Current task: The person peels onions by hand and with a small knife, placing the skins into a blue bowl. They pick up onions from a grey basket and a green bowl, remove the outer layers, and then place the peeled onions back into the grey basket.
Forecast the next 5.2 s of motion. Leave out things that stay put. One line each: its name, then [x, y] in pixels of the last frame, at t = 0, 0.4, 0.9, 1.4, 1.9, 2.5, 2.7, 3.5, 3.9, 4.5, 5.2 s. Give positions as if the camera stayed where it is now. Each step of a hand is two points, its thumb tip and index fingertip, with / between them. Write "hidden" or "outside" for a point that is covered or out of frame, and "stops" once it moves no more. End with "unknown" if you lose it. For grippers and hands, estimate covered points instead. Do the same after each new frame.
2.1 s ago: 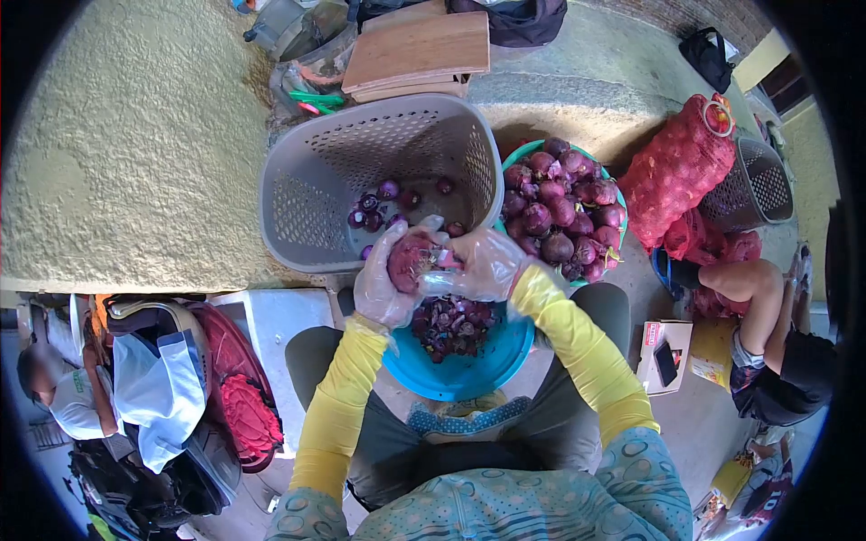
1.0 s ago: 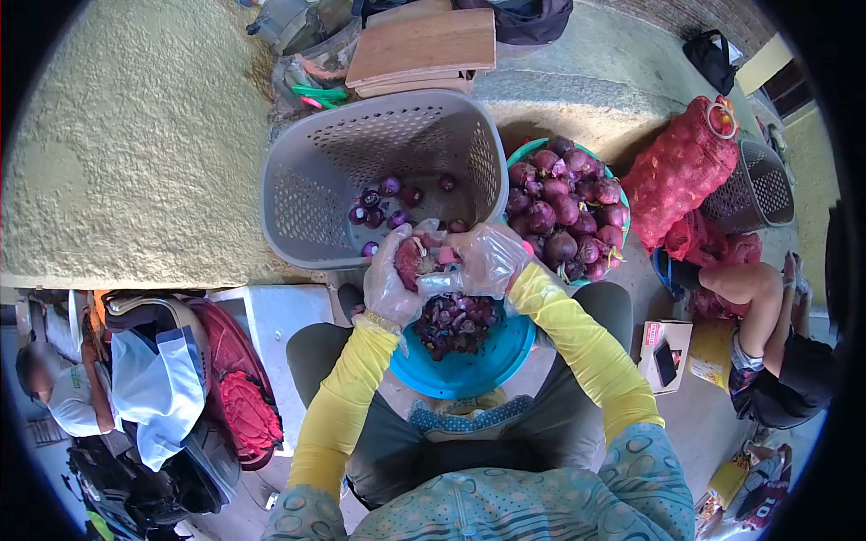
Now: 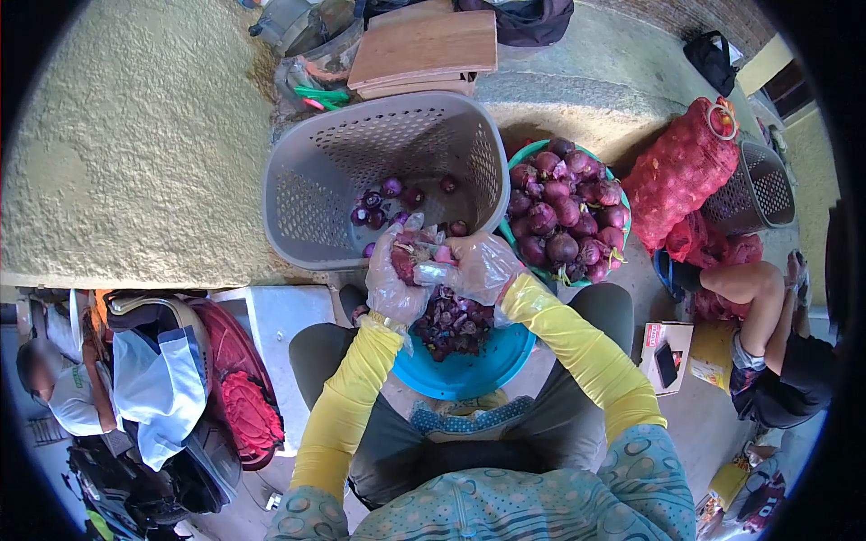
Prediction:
large red onion: [410, 257] [409, 251] [397, 275] [385, 256] [409, 254] [416, 266] [410, 268] [405, 260] stops
small pink knife: [442, 253] [447, 262] [468, 290] [495, 227] [486, 211] [469, 247] [468, 241] [442, 216] [411, 217] [382, 214] [382, 213]
grey perforated plastic basket: [386, 183] [386, 183] [386, 183] [386, 183] [380, 182] [384, 201] stops
left hand: [393, 228]/[413, 222] [389, 223]/[410, 212] [386, 237]/[410, 243] [366, 222]/[394, 220] [410, 229]/[421, 216] [431, 258]/[426, 240] [424, 262]/[422, 244] [418, 255]/[420, 240] [413, 256]/[416, 240] stops
right hand: [425, 275]/[449, 262] [421, 273]/[448, 269] [454, 314]/[465, 302] [481, 225]/[476, 225] [478, 218]/[482, 220] [469, 248]/[481, 251] [466, 245]/[477, 248] [434, 218]/[444, 218] [397, 221]/[407, 220] [446, 233]/[448, 229] [441, 230]/[439, 224]

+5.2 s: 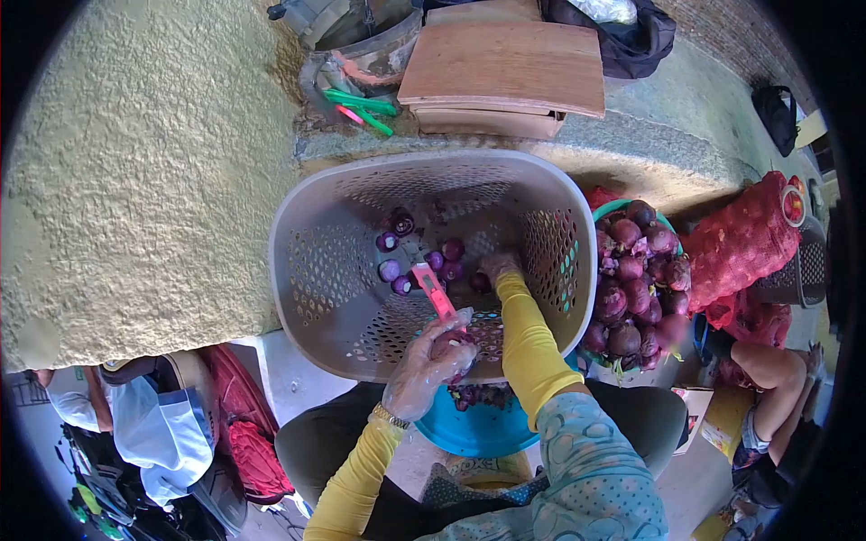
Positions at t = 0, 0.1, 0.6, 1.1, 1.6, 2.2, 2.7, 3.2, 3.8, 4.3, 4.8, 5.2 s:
large red onion: [452, 352] [451, 351] [452, 350] [453, 350] [453, 351] [453, 351] [450, 349] [438, 347] [456, 365] [453, 359] [494, 402] [466, 425]
small pink knife: [432, 287] [431, 287] [433, 288] [436, 290] [436, 289] [437, 289] [431, 287] [407, 278] [437, 277] [429, 269] [517, 308] [545, 368]
grey perforated plastic basket: [432, 261] [432, 261] [432, 261] [432, 261] [432, 261] [432, 261] [432, 261] [432, 261] [433, 253] [434, 241] [434, 253] [434, 253]
left hand: [467, 351]/[465, 319] [466, 352]/[466, 319] [469, 353]/[467, 322] [470, 354]/[469, 321] [469, 354]/[467, 317] [469, 354]/[469, 317] [462, 353]/[463, 319] [448, 345]/[451, 303] [473, 361]/[483, 319] [466, 353]/[477, 312] [506, 406]/[519, 378] [471, 400]/[498, 387]
right hand: [483, 271]/[481, 263] [488, 270]/[485, 260] [495, 265]/[492, 252] [483, 286]/[473, 268] [486, 287]/[484, 279] [480, 289]/[480, 286] [491, 276]/[490, 275] [512, 371]/[511, 366] [511, 362]/[502, 336] [509, 357]/[502, 324] [518, 332]/[499, 308] [551, 399]/[529, 373]

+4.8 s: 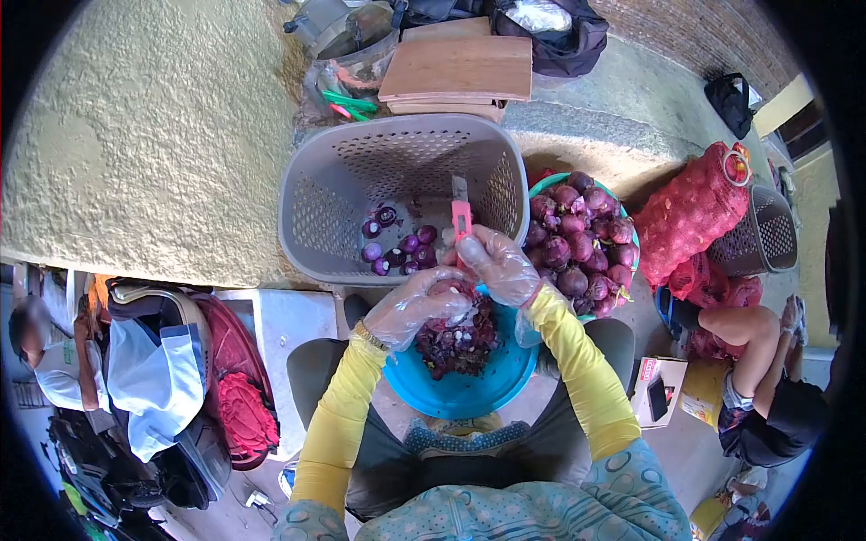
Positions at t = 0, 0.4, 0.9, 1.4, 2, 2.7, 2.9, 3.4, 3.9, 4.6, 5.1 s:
large red onion: [451, 300] [428, 314] [434, 291] [436, 295] [438, 286] [426, 287] [434, 292] [440, 309] [439, 304] [428, 295] [433, 304]
small pink knife: [463, 227] [486, 262] [484, 295] [483, 292] [478, 313] [469, 337] [483, 299] [482, 296] [477, 309] [473, 337] [481, 303]
left hand: [459, 298]/[471, 285] [429, 284]/[452, 283] [416, 266]/[431, 252] [421, 265]/[438, 249] [420, 266]/[430, 254] [405, 265]/[422, 256] [408, 266]/[436, 264] [426, 273]/[449, 277] [422, 269]/[447, 276] [399, 259]/[438, 264] [421, 266]/[452, 281]
right hand: [463, 239]/[451, 233] [493, 285]/[475, 272] [478, 304]/[466, 299] [454, 313]/[482, 293] [455, 329]/[483, 319] [447, 371]/[476, 338] [452, 324]/[476, 303] [456, 324]/[483, 300] [451, 326]/[483, 311] [446, 370]/[477, 338] [453, 320]/[480, 304]

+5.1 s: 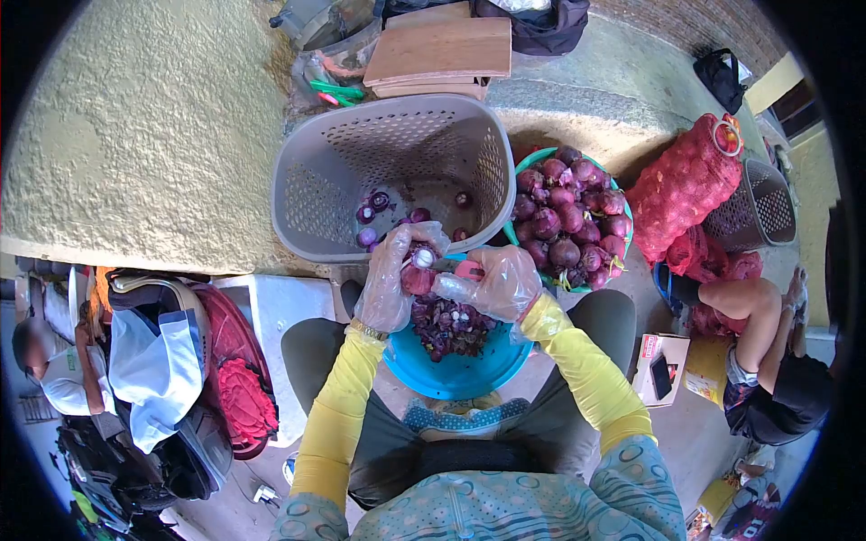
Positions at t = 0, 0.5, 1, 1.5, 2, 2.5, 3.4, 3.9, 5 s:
large red onion: [418, 270] [420, 271] [423, 272] [421, 272] [396, 258] [401, 259] [404, 263] [417, 269] [422, 272]
small pink knife: [468, 270] [467, 271] [468, 271] [464, 283] [478, 251] [489, 215] [461, 257] [455, 264] [457, 271]
left hand: [404, 232]/[437, 248] [404, 234]/[436, 248] [407, 237]/[435, 252] [407, 238]/[429, 251] [363, 223]/[399, 230] [369, 225]/[407, 232] [374, 222]/[411, 234] [391, 226]/[428, 246] [401, 231]/[431, 252]
right hand: [439, 287]/[468, 273] [442, 287]/[469, 275] [441, 287]/[477, 280] [438, 298]/[476, 290] [474, 245]/[452, 234] [498, 219]/[480, 236] [462, 263]/[448, 240] [436, 287]/[456, 259] [438, 283]/[457, 277]

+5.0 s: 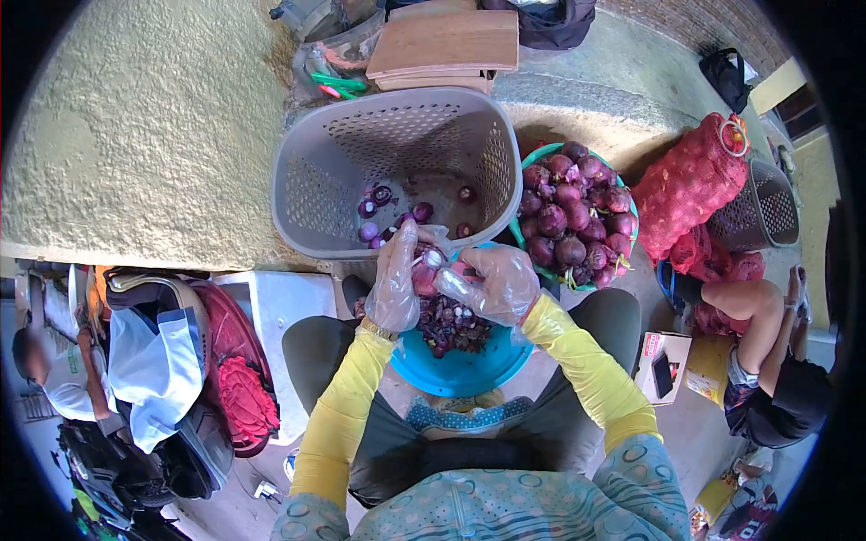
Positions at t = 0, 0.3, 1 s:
small pink knife: [463, 269] [458, 285] [454, 333]
left hand: [406, 228]/[437, 249] [405, 228]/[434, 244] [387, 225]/[423, 238]
right hand: [444, 282]/[463, 276] [440, 301]/[465, 290] [433, 355]/[453, 333]

